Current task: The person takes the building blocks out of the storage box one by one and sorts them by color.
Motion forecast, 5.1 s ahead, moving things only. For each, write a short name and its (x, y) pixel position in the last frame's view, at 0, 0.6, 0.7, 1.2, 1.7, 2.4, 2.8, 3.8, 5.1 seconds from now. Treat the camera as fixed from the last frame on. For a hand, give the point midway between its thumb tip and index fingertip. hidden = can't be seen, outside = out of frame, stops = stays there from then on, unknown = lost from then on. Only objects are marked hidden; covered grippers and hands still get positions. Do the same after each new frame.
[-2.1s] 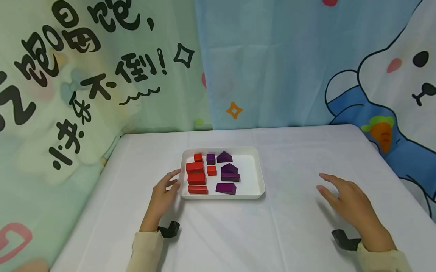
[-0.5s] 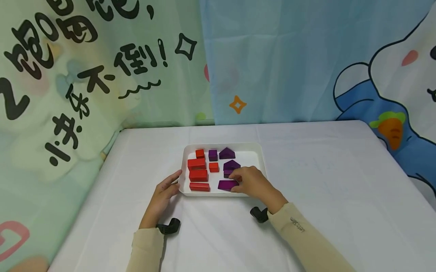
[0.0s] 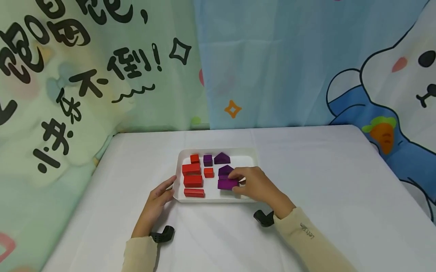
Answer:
purple wedge block: (228, 184) (269, 156) (272, 157) (270, 160) stops
long purple bar block: (225, 178) (225, 178) (225, 178) (225, 178) (225, 178) (228, 179) (229, 179) (291, 154) (293, 158)
right hand: (244, 181) (284, 154) (286, 154) (285, 155) (281, 153) (248, 173) (248, 175) (307, 152) (267, 155)

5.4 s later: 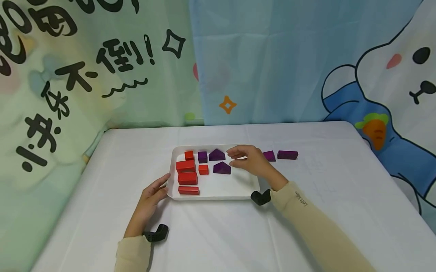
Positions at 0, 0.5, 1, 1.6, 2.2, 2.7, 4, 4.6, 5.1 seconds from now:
purple peaked block: (222, 168) (221, 167) (225, 166) (274, 153) (309, 151) (308, 156) stops
purple peaked block: (217, 155) (217, 155) (217, 155) (217, 155) (217, 155) (217, 155) (216, 154) (216, 154) (233, 147)
right hand: (243, 157) (237, 165) (242, 165) (288, 153) (322, 149) (321, 153) (234, 148) (232, 152) (249, 147)

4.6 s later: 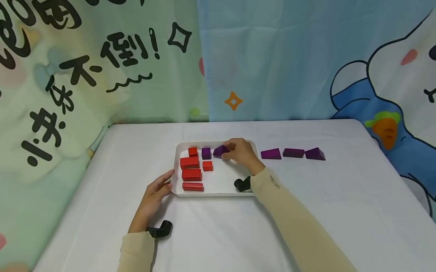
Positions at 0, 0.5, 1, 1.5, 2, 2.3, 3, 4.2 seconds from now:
purple peaked block: (221, 152) (239, 145) (289, 143) (331, 146) (336, 155) stops
right hand: (237, 149) (255, 144) (303, 142) (344, 145) (349, 154) (350, 145) (288, 136) (227, 148)

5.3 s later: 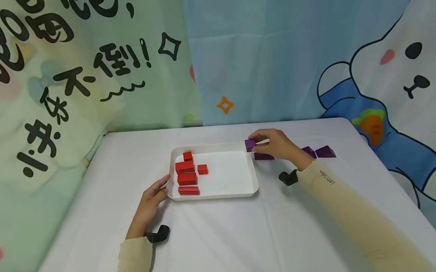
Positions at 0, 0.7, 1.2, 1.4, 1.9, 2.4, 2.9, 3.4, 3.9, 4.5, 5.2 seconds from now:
purple cube block: (251, 145) (324, 141) (344, 150) stops
small red cube block: (202, 169) (202, 169) (202, 169) (202, 169) (202, 169) (202, 169) (202, 169) (202, 169) (203, 168) (245, 156) (270, 167)
right hand: (263, 144) (333, 139) (353, 147) (353, 149) (341, 136) (290, 136) (247, 148) (222, 160) (219, 164) (258, 153) (282, 162)

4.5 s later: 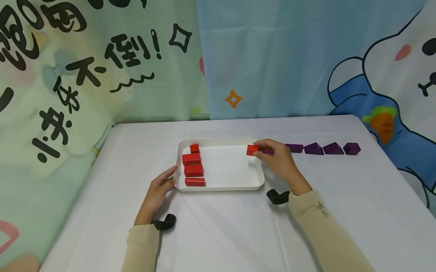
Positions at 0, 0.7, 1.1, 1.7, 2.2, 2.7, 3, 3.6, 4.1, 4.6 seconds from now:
small red cube block: (253, 150) (277, 162) stops
slim red bar block: (195, 182) (195, 182) (195, 182) (195, 182) (195, 182) (195, 181) (195, 182) (237, 161) (286, 154) (299, 161)
right hand: (266, 148) (289, 158) (284, 154) (256, 156) (229, 166) (212, 177) (213, 177) (255, 159) (301, 152) (312, 158)

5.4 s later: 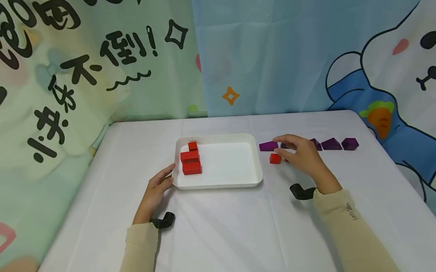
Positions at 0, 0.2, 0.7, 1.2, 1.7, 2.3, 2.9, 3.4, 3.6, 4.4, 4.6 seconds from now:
thick red rectangular block: (192, 168) (192, 168) (192, 168) (192, 168) (194, 168) (240, 156) (308, 152) (324, 159) stops
right hand: (284, 145) (269, 146) (234, 153) (214, 161) (213, 164) (256, 153) (322, 149) (338, 155) (336, 155) (271, 141) (249, 142)

